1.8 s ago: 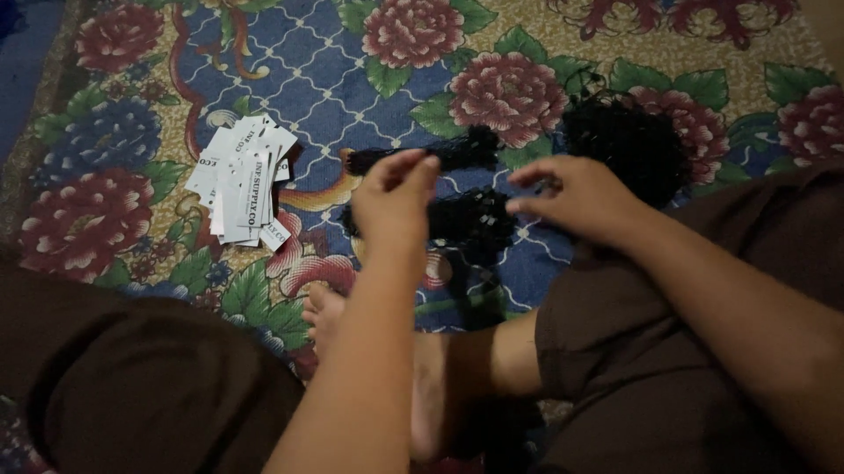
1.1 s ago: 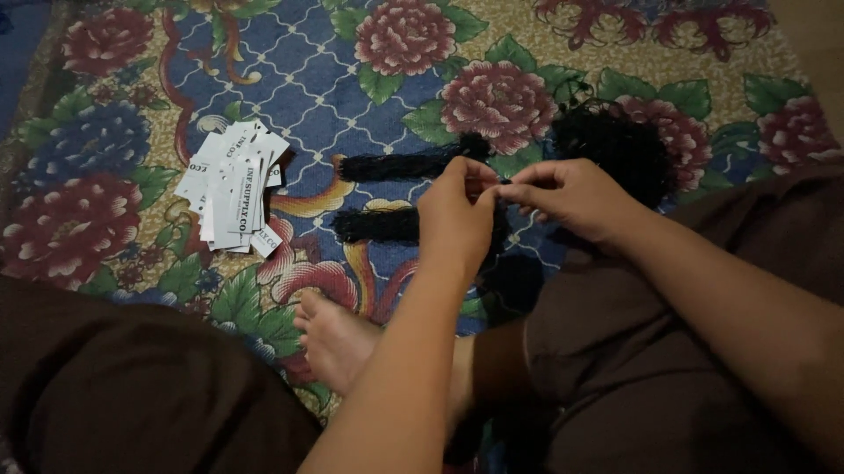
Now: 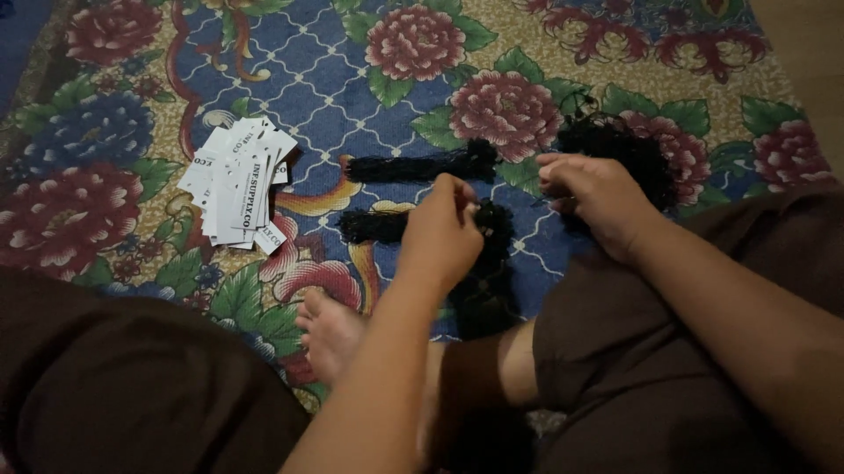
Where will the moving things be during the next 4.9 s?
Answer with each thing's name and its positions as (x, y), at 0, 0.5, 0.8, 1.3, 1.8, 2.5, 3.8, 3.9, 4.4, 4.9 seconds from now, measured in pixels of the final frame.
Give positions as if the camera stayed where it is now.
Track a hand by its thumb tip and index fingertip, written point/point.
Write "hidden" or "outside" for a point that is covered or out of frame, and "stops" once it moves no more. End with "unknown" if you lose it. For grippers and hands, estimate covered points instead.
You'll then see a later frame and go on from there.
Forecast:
thin black tag string: (509, 184) (472, 190) (446, 195) (424, 187) (430, 184) (429, 185) hidden hidden hidden hidden
left hand: (470, 211)/(469, 203) (388, 225)/(387, 212) (363, 212)/(354, 199) (352, 203)/(342, 195) (349, 199)/(342, 193) (356, 195)/(347, 195) (362, 213)/(367, 184) (361, 213)/(367, 183) (393, 227)/(401, 195) (408, 240)/(415, 209)
right hand: (549, 172)/(539, 182) (566, 177)/(559, 157) (533, 186)/(532, 185) (505, 168)/(503, 174) (507, 180)/(506, 183) (500, 184)/(510, 188) (511, 194)/(489, 181) (513, 193)/(491, 180) (544, 200)/(554, 181) (546, 209)/(542, 202)

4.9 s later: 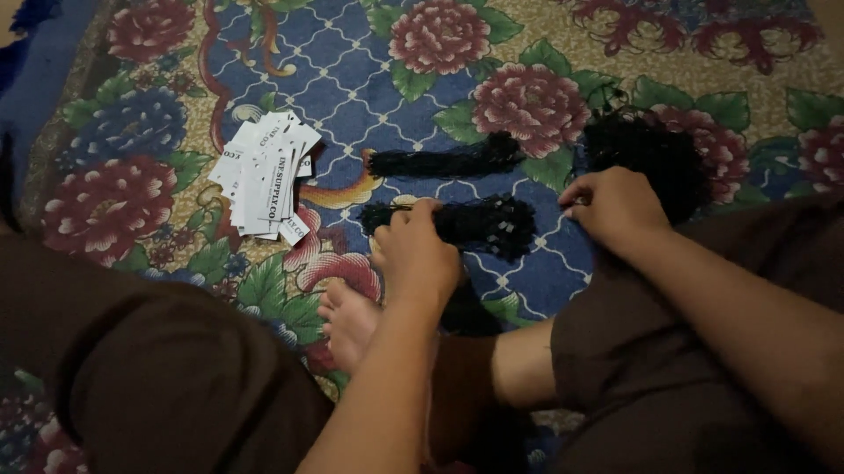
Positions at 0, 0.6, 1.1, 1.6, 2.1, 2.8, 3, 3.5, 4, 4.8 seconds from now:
thin black tag string: hidden (528, 194) (534, 197) (529, 185) (531, 175) (539, 187) (553, 194) (528, 187) (565, 179) (556, 183)
left hand: (433, 241)/(440, 210) (520, 197)/(514, 187) (530, 206)/(525, 196) (503, 192)/(505, 182) (463, 181)/(469, 170) (480, 198)/(494, 186) (499, 212)/(512, 209) (463, 207)/(476, 202) (560, 201)/(558, 183) (538, 196)/(537, 191)
right hand: (572, 212)/(567, 205) (539, 204)/(536, 194) (538, 207)/(538, 195) (559, 193)/(554, 184) (607, 179)/(598, 170) (601, 185)/(593, 178) (603, 185)/(598, 180) (593, 178)/(582, 171) (585, 186)/(562, 176) (574, 187)/(570, 181)

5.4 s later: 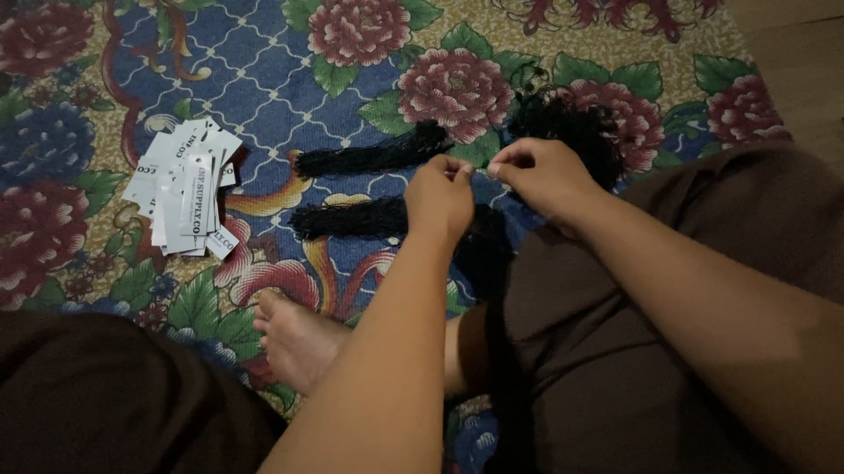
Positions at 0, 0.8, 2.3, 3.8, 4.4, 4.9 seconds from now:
thin black tag string: (480, 169) (483, 165) (455, 169) (454, 183) (402, 178) (388, 177)
left hand: (468, 172)/(467, 176) (467, 171)/(468, 177) (378, 200)/(382, 206) (426, 201)/(428, 204) (312, 200)/(320, 200) (309, 204)/(310, 195)
right hand: (495, 172)/(495, 167) (493, 163)/(494, 158) (528, 140)/(523, 132) (480, 181)/(478, 162) (478, 167)/(478, 153) (462, 169)/(463, 161)

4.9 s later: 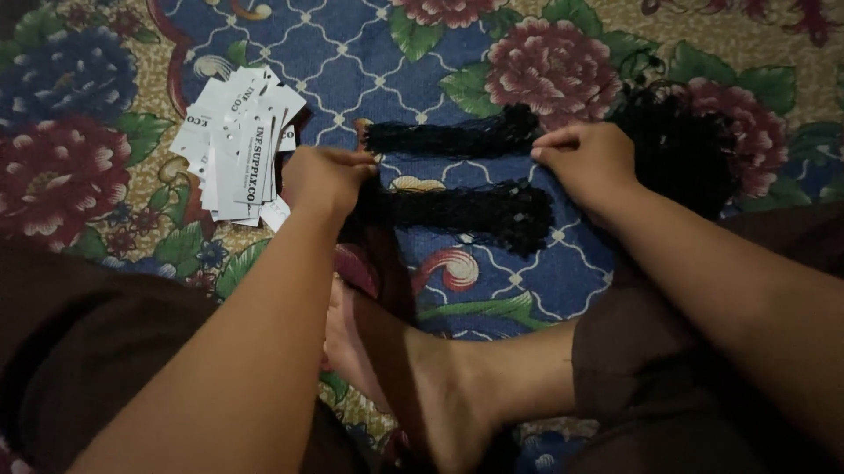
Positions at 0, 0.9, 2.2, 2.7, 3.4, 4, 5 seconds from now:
left hand: (366, 175)/(367, 165) (365, 167)/(371, 160) (401, 171)/(404, 150) (397, 182)/(398, 156) (552, 208)/(531, 180) (567, 191)/(542, 182) (531, 202)/(538, 211)
right hand: (536, 156)/(538, 147) (582, 174)/(571, 162) (541, 158)/(508, 146) (601, 177)/(575, 162) (564, 188)/(567, 181) (576, 181)/(573, 170) (635, 157)/(621, 146)

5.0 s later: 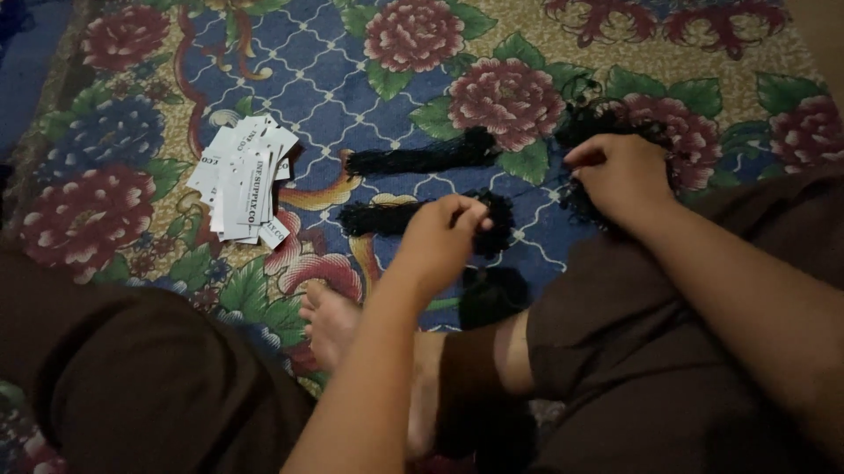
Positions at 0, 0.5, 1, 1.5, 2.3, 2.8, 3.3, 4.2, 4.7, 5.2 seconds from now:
tangled pile of black strings: (615, 145) (615, 145) (591, 140) (588, 147) (580, 152) (580, 153) (581, 155) (593, 146) (586, 160) (586, 161)
thin black tag string: (530, 198) (516, 185) (557, 195) (557, 191) (586, 204) (577, 198) (577, 174) (545, 169) (577, 160) (530, 196)
left hand: (477, 211)/(489, 221) (442, 196)/(449, 203) (523, 217)/(524, 213) (531, 210)/(531, 213) (573, 220)/(575, 225) (564, 216)/(565, 221) (560, 196)/(560, 185) (537, 174)/(549, 181) (537, 171)/(555, 188) (463, 183)/(468, 196)
right hand: (585, 174)/(570, 165) (593, 167)/(588, 157) (642, 143)/(624, 134) (582, 151)/(603, 136) (603, 155)/(598, 139) (593, 165)/(592, 155) (596, 117)/(607, 115) (552, 170)/(549, 164) (657, 108)/(650, 113) (655, 120)/(649, 111)

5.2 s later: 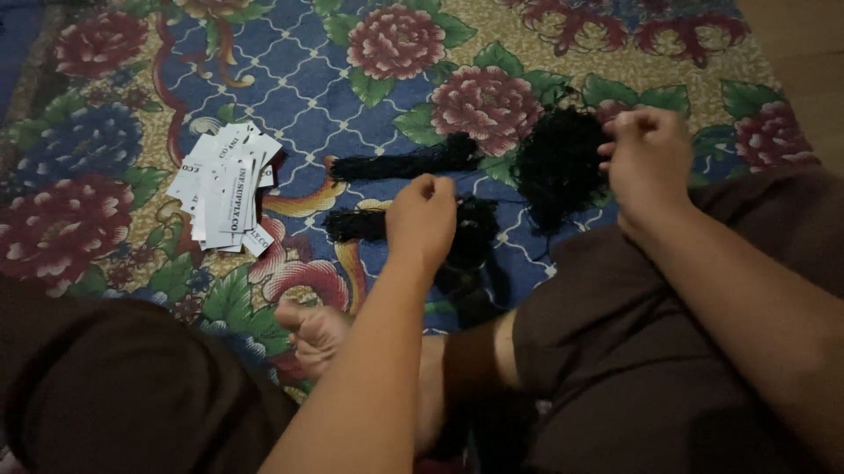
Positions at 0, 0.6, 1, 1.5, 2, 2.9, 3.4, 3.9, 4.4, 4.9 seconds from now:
tangled pile of black strings: (562, 163) (565, 154) (562, 151) (550, 136) (557, 139) (561, 145) (574, 142) stops
thin black tag string: (508, 198) (512, 188) (479, 194) (416, 177) (409, 172) hidden hidden hidden hidden hidden
left hand: (442, 184)/(447, 197) (515, 200)/(511, 198) (424, 193)/(426, 195) (338, 188)/(343, 198) (336, 186)/(338, 183) (329, 195)/(310, 186) (389, 222)/(367, 211) (491, 206)/(496, 210) (501, 195)/(491, 187) (489, 197)/(495, 189)
right hand: (627, 123)/(620, 116) (521, 184)/(517, 178) (533, 166)/(531, 164) (495, 171)/(498, 167) (484, 162)/(486, 163) (527, 173)/(528, 165) (522, 201)/(522, 197) (521, 190)/(519, 177) (512, 203)/(505, 192) (507, 207)/(505, 197)

